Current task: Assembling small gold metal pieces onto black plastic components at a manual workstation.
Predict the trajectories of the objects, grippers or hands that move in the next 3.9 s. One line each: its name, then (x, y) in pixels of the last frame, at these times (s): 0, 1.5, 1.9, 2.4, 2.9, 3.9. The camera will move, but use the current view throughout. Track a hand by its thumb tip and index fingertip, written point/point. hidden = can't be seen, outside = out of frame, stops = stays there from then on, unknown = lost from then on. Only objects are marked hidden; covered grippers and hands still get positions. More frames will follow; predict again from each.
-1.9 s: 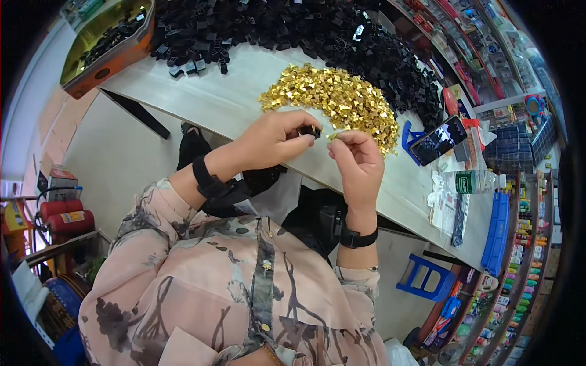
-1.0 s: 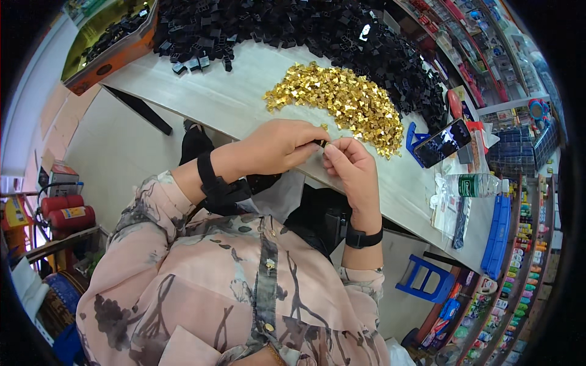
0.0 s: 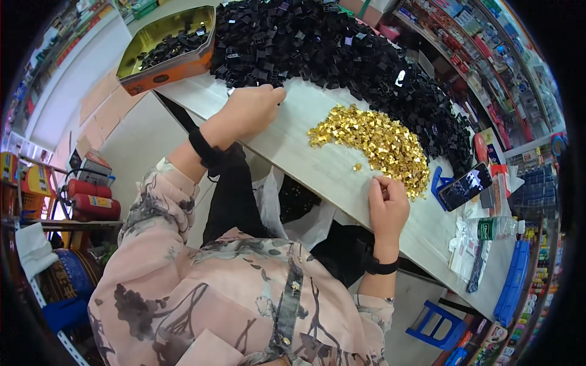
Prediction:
black plastic component: hidden (350, 188) (352, 191) (351, 192) (347, 168) (349, 182)
left hand: (279, 103)/(276, 96) (345, 195)/(357, 187) (345, 198)/(358, 189) (344, 197)/(359, 191) (351, 181)/(355, 168) (345, 190)/(356, 181)
right hand: (376, 182)/(379, 181) (361, 198)/(358, 201) (361, 199)/(359, 201) (357, 197)/(357, 199) (381, 185)/(386, 185) (360, 187)/(358, 191)

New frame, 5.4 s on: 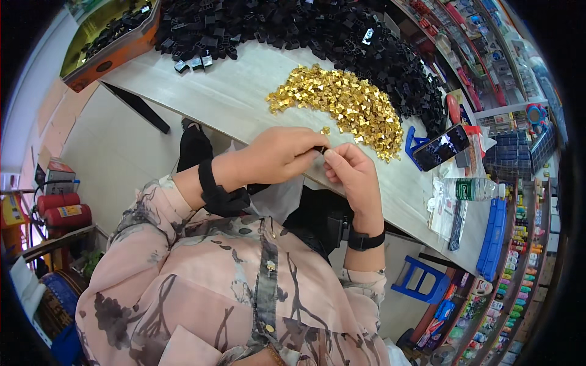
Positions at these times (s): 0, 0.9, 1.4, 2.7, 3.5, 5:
black plastic component: hidden (203, 61) (240, 75) (317, 130) (321, 136) (309, 120)
left hand: (310, 151)/(325, 142) (211, 65)/(206, 57) (235, 81)/(239, 72) (322, 141)/(326, 133) (319, 145)/(331, 132) (321, 130)/(321, 119)
right hand: (329, 151)/(327, 155) (331, 135)/(335, 133) (343, 145)/(346, 139) (340, 149)/(346, 145) (337, 146)/(337, 139) (333, 142)/(339, 138)

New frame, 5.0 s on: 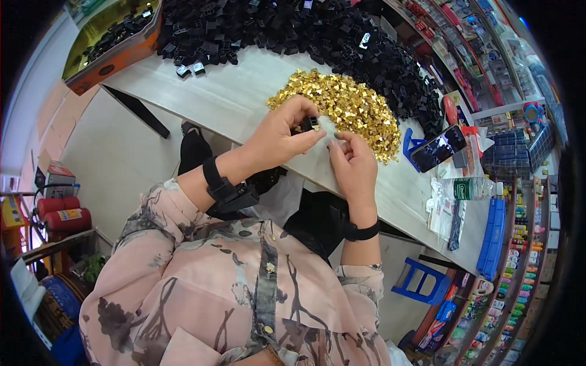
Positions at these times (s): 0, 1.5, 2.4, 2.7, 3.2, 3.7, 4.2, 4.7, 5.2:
black plastic component: (309, 124) (324, 152) (179, 87) hidden hidden hidden hidden hidden hidden
black plastic component: (182, 70) (182, 70) (182, 70) (182, 70) (185, 74) (182, 74) (297, 104) (315, 133) (314, 138)
left hand: (322, 133)/(321, 122) (319, 159)/(329, 150) (182, 69)/(191, 65) (188, 73)/(182, 68) (188, 81)/(188, 66) (179, 83)/(182, 69) (296, 107)/(299, 105) (319, 139)/(326, 126) (311, 148)/(323, 136)
right hand: (333, 145)/(339, 141) (333, 155)/(333, 159) (281, 125)/(286, 116) (299, 125)/(302, 119) (326, 136)/(328, 134) (332, 135)/(332, 132) (332, 136)/(333, 129) (334, 138)/(334, 129) (330, 147)/(327, 141)

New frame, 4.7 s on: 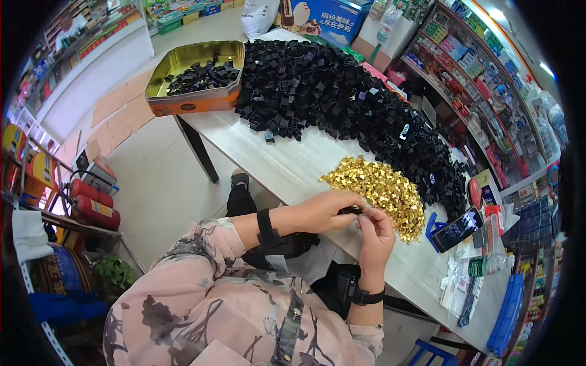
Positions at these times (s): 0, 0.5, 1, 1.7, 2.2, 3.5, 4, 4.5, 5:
black plastic component: (353, 210) (351, 215) (352, 218) (342, 194) (350, 210) hidden hidden hidden hidden
small gold metal piece: hidden (356, 220) (352, 211) (345, 197) (349, 209) hidden hidden hidden hidden
left hand: (355, 216)/(363, 206) (347, 223)/(359, 214) (347, 221)/(358, 214) (352, 204)/(353, 195) (350, 218)/(359, 207) (311, 152)/(315, 149) (265, 132)/(260, 126) (258, 124)/(253, 119) (255, 123)/(251, 116)
right hand: (367, 216)/(369, 209) (362, 224)/(361, 218) (359, 222)/(358, 224) (360, 214)/(367, 211) (369, 213)/(364, 211) (372, 226)/(369, 227) (380, 313)/(373, 312) (315, 340)/(311, 337) (315, 334)/(314, 332)

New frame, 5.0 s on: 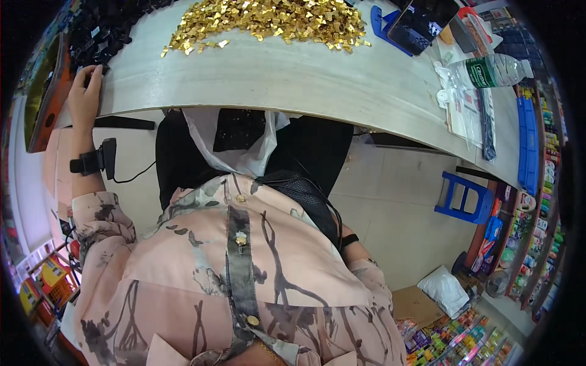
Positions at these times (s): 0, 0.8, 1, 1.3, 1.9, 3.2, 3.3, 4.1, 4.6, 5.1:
black plastic component: (88, 79) (101, 72) (108, 71) (105, 75) (174, 38) (185, 43) (183, 39) (192, 38) stops
left hand: (99, 68)/(97, 66) (111, 65)/(106, 59) (114, 68)/(108, 61) (110, 71)/(105, 66) (174, 42)/(182, 29) (186, 50)/(190, 37) (186, 47)/(191, 35) (197, 42)/(202, 28) (199, 50)/(203, 30) (196, 46)/(202, 28)
right hand: (322, 212)/(321, 209) (379, 159)/(374, 156) (319, 117)/(314, 109) (239, 51)/(241, 40) (241, 18)/(242, 18) (195, 23)/(190, 18) (199, 22)/(194, 19) (209, 28)/(210, 33) (209, 36)/(218, 41) (210, 30)/(210, 36)

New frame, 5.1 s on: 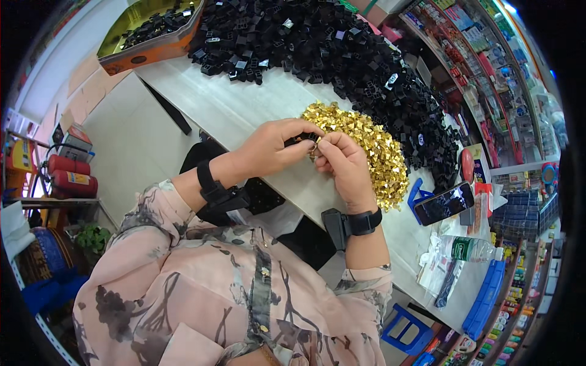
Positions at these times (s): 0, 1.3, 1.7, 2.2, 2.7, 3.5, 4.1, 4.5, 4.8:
black plastic component: hidden hidden hidden hidden hidden hidden (293, 106) (310, 130) (309, 135)
left hand: (307, 145)/(319, 133) (313, 151)/(320, 137) (311, 148)/(319, 136) (307, 151)/(316, 140) (270, 212)/(277, 202) (245, 81)/(254, 75) (292, 118)/(293, 104) (311, 141)/(320, 130) (306, 143)/(322, 131)
right hand: (324, 142)/(319, 144) (328, 143)/(323, 142) (329, 141)/(325, 144) (318, 147)/(315, 151) (311, 155)/(315, 144) (313, 155)/(317, 151) (321, 147)/(320, 143) (330, 142)/(327, 133) (328, 141)/(325, 133)

